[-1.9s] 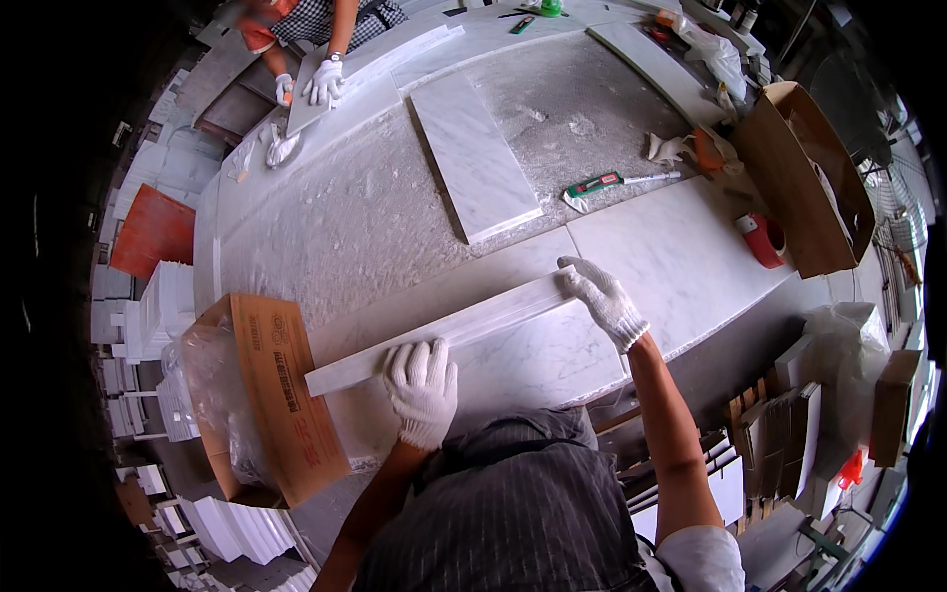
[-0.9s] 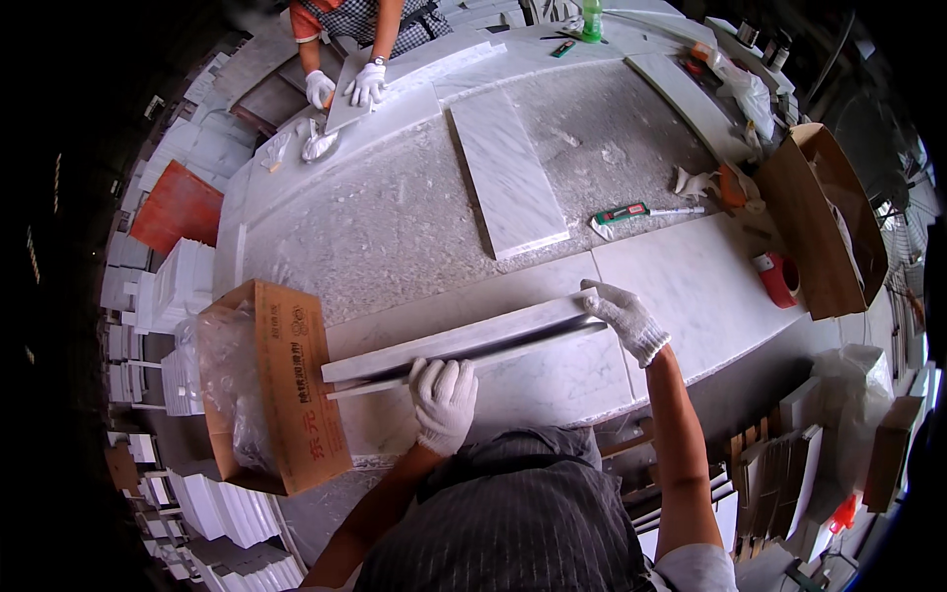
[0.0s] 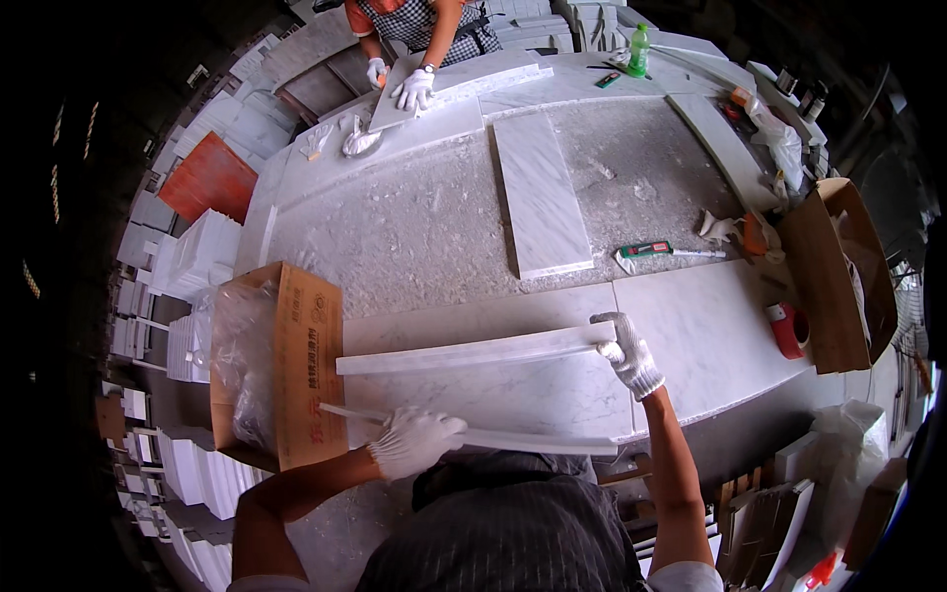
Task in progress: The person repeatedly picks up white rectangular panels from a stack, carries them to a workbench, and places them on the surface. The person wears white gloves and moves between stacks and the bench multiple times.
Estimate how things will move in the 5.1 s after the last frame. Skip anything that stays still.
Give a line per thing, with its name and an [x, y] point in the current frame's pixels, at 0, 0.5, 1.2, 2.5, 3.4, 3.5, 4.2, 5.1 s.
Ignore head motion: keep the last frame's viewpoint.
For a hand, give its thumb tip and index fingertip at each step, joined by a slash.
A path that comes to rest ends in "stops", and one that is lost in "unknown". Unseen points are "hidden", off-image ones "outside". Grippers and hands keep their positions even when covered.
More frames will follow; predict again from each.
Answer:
bundle of white marble tiles: [476, 352] [471, 371] [486, 381] [475, 372] [479, 363] [478, 363] [473, 364] [488, 363]
single white marble tile: [471, 437] [261, 170] [319, 192] [368, 212] [360, 217] stops
left hand: [456, 440]/[453, 434] [248, 185]/[245, 166] [301, 178]/[305, 186] [343, 208]/[334, 226] [331, 393]/[307, 338] [336, 395]/[311, 344] [376, 388]/[364, 360] [382, 380]/[378, 365]
right hand: [593, 348]/[602, 319] [590, 350]/[599, 323] [600, 372]/[614, 340] [627, 321]/[600, 326] [594, 360]/[604, 331] [595, 360]/[604, 330] [595, 361]/[604, 333] [599, 367]/[617, 348]

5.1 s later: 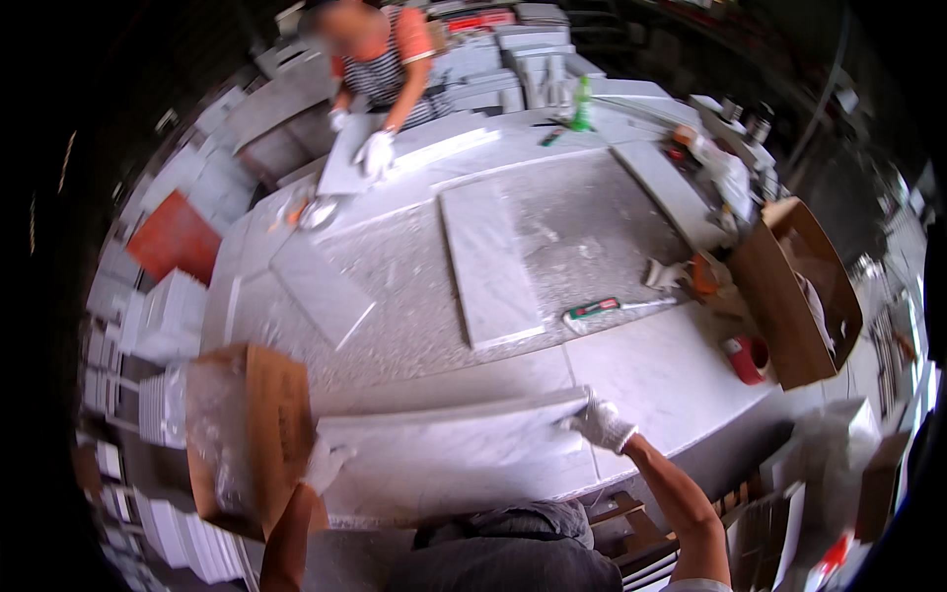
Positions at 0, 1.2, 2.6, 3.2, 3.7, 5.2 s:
bundle of white marble tiles: [456, 429] [625, 430] hidden hidden hidden hidden
left hand: [356, 448]/[351, 433] [635, 372]/[628, 367] [301, 590]/[301, 583] [273, 576]/[279, 575] [247, 574]/[254, 576] [156, 374]/[161, 378]
right hand: [562, 425]/[579, 405] [692, 501]/[680, 501] [273, 563]/[274, 557] [217, 512]/[221, 511] [189, 505]/[194, 503] [197, 348]/[200, 348]

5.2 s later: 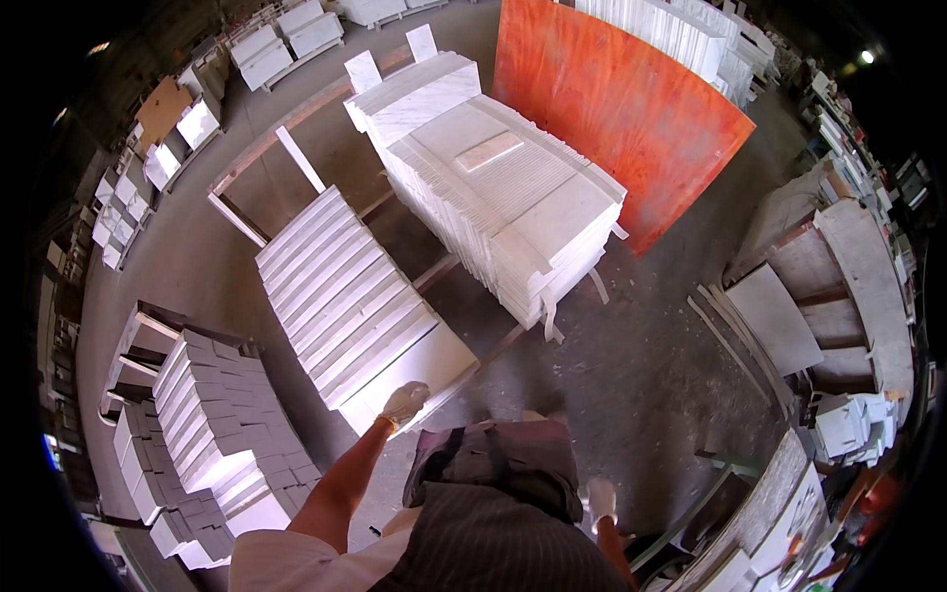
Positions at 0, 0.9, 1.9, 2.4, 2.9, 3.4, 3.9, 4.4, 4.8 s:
small pale rectangular block: [488, 151] [488, 151] [559, 213] stops
left hand: [425, 393]/[425, 393] [523, 250]/[508, 243] [568, 224]/[557, 207] [522, 268]/[495, 254] [494, 230]/[478, 226] [395, 133]/[382, 141] [364, 118]/[360, 127] stops
right hand: [587, 487]/[587, 483] [626, 248]/[624, 247] [631, 216]/[630, 224] [595, 178]/[594, 181] [591, 140]/[589, 141] [524, 108]/[521, 107] [495, 81]/[497, 80] [465, 64]/[471, 67] [469, 66]/[471, 67]

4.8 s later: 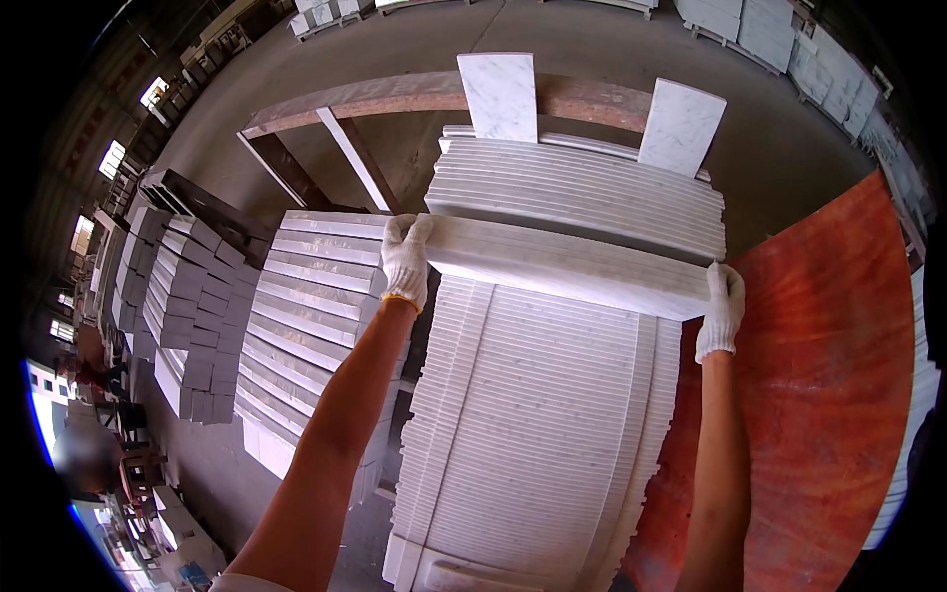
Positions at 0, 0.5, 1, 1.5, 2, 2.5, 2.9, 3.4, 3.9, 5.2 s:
thick bundle of white marble tiles: [565, 263] [568, 269] [569, 274] [566, 302] [559, 338] [559, 365] [548, 368] [545, 392] [423, 566] outside
left hand: [426, 220]/[419, 219] [421, 219]/[427, 215] [407, 227]/[416, 228] [417, 282]/[425, 281] [415, 261]/[422, 264] [393, 330]/[406, 334] [384, 341]/[416, 332] [376, 353]/[394, 348] [349, 530]/[368, 531] outside
right hand: [717, 267]/[718, 268] [719, 271]/[718, 265] [711, 272]/[710, 268] [730, 277]/[726, 273] [722, 366]/[717, 362] [741, 348]/[720, 339] [723, 364]/[702, 346] [691, 391]/[697, 381] [552, 425]/[565, 411] outside

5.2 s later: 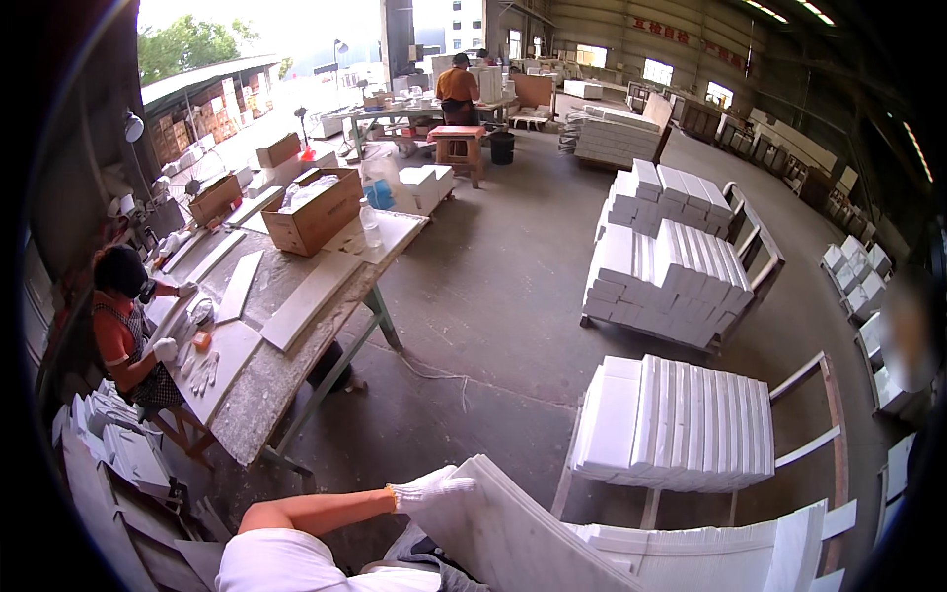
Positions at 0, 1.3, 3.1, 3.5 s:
thick bundle of white marble tiles: [518, 540] [494, 283] [393, 161] [361, 162]
left hand: [473, 484]/[475, 488] [425, 269]/[424, 280] [365, 162]/[362, 171] [346, 165]/[344, 176]
right hand: [637, 506]/[642, 505] [582, 262]/[580, 282] [421, 142]/[418, 154] [378, 142]/[376, 151]

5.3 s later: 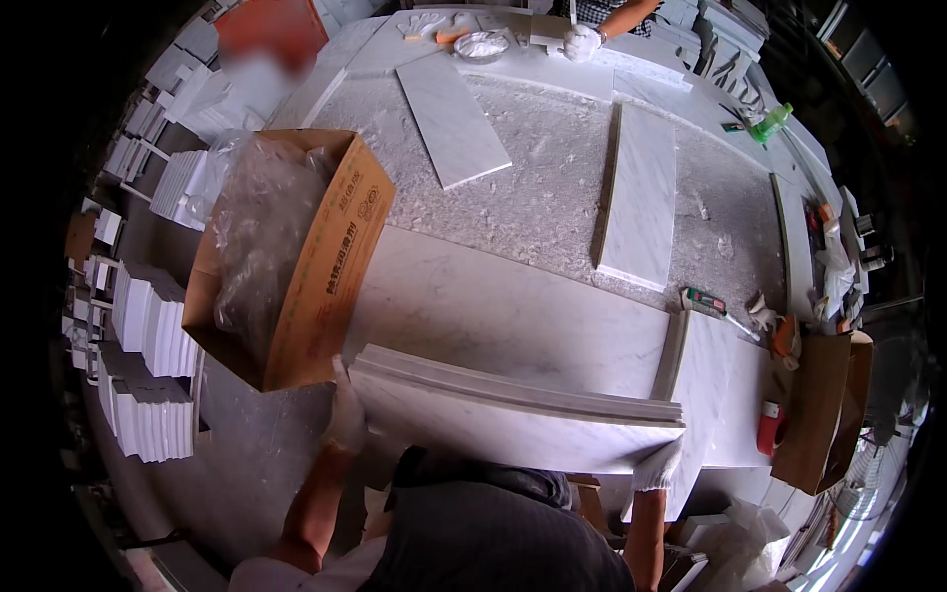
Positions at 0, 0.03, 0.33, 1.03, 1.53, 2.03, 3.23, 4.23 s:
thick bundle of white marble tiles: [511, 411] [511, 408] [509, 385] [509, 378] [519, 373] [525, 371] [514, 368] [515, 381]
left hand: [343, 359]/[371, 356] [345, 356]/[372, 352] [343, 332]/[367, 324] [370, 308]/[398, 308] [352, 306]/[392, 298] [349, 295]/[396, 287] [336, 311]/[370, 305] [387, 383]/[392, 341]
right hand: [679, 426]/[665, 410] [681, 422]/[666, 406] [680, 398]/[667, 390] [678, 371]/[652, 367] [670, 362]/[660, 341] [666, 353]/[646, 334] [670, 352]/[646, 334] [614, 415]/[645, 360]

